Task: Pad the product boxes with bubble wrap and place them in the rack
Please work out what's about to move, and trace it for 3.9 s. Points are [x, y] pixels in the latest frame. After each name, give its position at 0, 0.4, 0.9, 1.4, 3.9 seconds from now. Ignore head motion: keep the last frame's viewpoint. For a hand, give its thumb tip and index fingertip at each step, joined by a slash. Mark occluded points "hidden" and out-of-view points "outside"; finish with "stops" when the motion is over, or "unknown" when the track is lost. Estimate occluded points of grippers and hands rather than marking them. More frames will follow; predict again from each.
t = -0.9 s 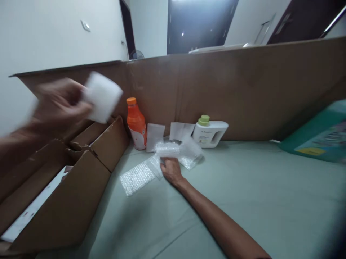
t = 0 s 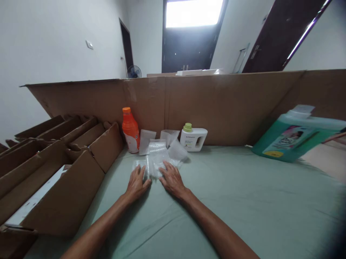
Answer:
open cardboard carton with white product box: [54, 193] [54, 193] [54, 193] hidden [173, 201]
long bubble wrap strip: [143, 168] [153, 160] [154, 165] stops
curled bubble wrap strip: [165, 165] [168, 156] [168, 160] [168, 160] [215, 155]
left hand: [148, 179]/[144, 167] [158, 172]/[159, 163] [72, 227]/[40, 217] unknown
right hand: [161, 178]/[158, 170] [164, 167]/[162, 162] [167, 173]/[164, 166] [159, 199]/[154, 187] [218, 157]/[219, 155]

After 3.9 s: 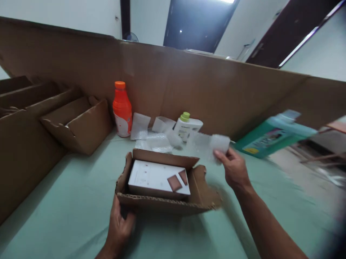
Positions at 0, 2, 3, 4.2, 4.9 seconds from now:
open cardboard carton with white product box: [161, 186] [157, 179] [170, 156] stops
long bubble wrap strip: [145, 151] [145, 151] [145, 151] outside outside
curled bubble wrap strip: [208, 147] [225, 208] stops
right hand: [213, 150]/[213, 147] [179, 204]/[180, 192] [200, 189]/[200, 173] outside/[214, 257] outside/[212, 244]

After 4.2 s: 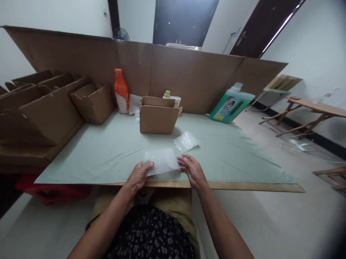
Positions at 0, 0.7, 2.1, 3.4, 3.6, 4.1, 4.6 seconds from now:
long bubble wrap strip: [162, 161] [168, 157] [157, 157] [167, 147] [167, 147] [161, 154] [164, 160]
curled bubble wrap strip: [186, 141] [186, 141] [202, 129] [162, 151] [165, 147] [158, 143] [158, 143]
left hand: [154, 163]/[153, 162] [151, 160]/[148, 162] [137, 153]/[132, 147] [140, 153]/[141, 150] [142, 139]/[140, 143] [136, 153]/[130, 156] [141, 164]/[137, 161]
right hand: [183, 156]/[181, 156] [184, 159]/[183, 156] [210, 127]/[208, 127] [187, 146]/[184, 144] [187, 140]/[186, 139] [183, 156]/[184, 158] [186, 164]/[188, 167]

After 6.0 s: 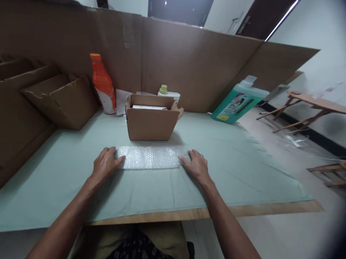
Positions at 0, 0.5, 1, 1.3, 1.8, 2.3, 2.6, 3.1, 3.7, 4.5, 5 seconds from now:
long bubble wrap strip: [151, 158] [145, 181] [145, 183] [141, 184] [141, 185] [146, 183] [149, 184] [146, 181] [145, 179] [147, 173] [139, 200]
curled bubble wrap strip: [151, 155] [144, 179] [146, 181] [142, 183] [143, 186] [147, 183] [149, 183] [147, 181] [146, 179] [149, 173] [140, 202]
left hand: [122, 155]/[117, 151] [120, 205]/[113, 186] [125, 194]/[129, 186] [122, 198]/[126, 189] [112, 216]/[128, 205] [145, 229]/[148, 220] [142, 227]/[142, 192] [141, 208]/[142, 188] [140, 199]/[141, 184] [134, 194]/[133, 182] [141, 202]/[148, 192]
right hand: [180, 157]/[185, 153] [172, 153]/[172, 144] [164, 157]/[162, 155] [159, 153]/[158, 151] [150, 166]/[148, 158] [166, 245]/[159, 204] [160, 206]/[157, 194] [165, 218]/[154, 210] [157, 210]/[152, 198] [153, 185]/[153, 177] [159, 189]/[157, 177]

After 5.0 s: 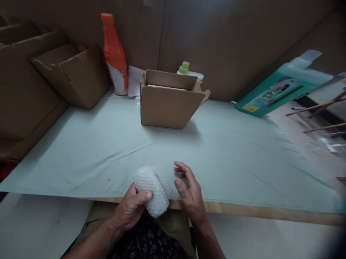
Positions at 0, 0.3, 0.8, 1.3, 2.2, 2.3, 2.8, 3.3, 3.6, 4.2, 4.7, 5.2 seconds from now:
long bubble wrap strip: [152, 190] [159, 185] [180, 177] [232, 105] [197, 86] [200, 86] [200, 88] [195, 90] stops
curled bubble wrap strip: [152, 190] [159, 185] [180, 177] [232, 105] [197, 86] [200, 86] [200, 88] [195, 90] stops
left hand: [153, 191]/[159, 180] [162, 199]/[163, 183] [164, 135]/[165, 112] [156, 106]/[164, 107] [156, 99]/[163, 98] [156, 99]/[163, 98] [157, 99]/[163, 98] [158, 98]/[164, 98] [157, 98]/[164, 97] [157, 98]/[163, 97] [157, 96]/[163, 94] [152, 104]/[140, 79]
right hand: [173, 180]/[170, 167] [161, 187]/[161, 176] [186, 174]/[186, 174] [237, 109]/[242, 99] [202, 81]/[204, 80] [203, 82]/[205, 80] [202, 87]/[200, 91] [197, 91]/[198, 89] [193, 98]/[197, 99] [192, 98]/[193, 99] [192, 97]/[196, 102] [221, 83]/[216, 88]

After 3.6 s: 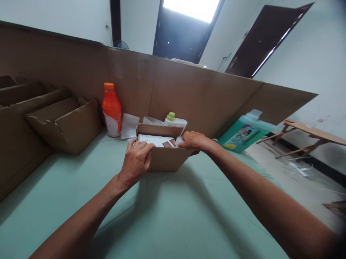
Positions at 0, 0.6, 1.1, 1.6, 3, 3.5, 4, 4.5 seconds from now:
open cardboard carton with white product box: [163, 149] [163, 150] [162, 151] [164, 151] [151, 182] [146, 182] [237, 190] [229, 198]
long bubble wrap strip: [180, 142] [179, 141] [178, 141] [181, 142] [178, 177] [178, 179] [216, 191] [258, 204]
curled bubble wrap strip: [180, 142] [179, 141] [178, 141] [181, 142] [178, 177] [178, 179] [216, 191] [258, 204]
left hand: [148, 150]/[154, 148] [148, 149]/[154, 148] [148, 147]/[154, 145] [143, 156]/[133, 136] [126, 195]/[119, 181] [128, 201]/[120, 191] [175, 209]/[173, 189] [196, 193]/[187, 176]
right hand: [180, 146]/[183, 147] [179, 146]/[180, 146] [179, 145]/[183, 150] [201, 138]/[198, 139] [171, 206]/[179, 179] [177, 224]/[184, 167] [249, 215]/[259, 198] [249, 229]/[260, 204]

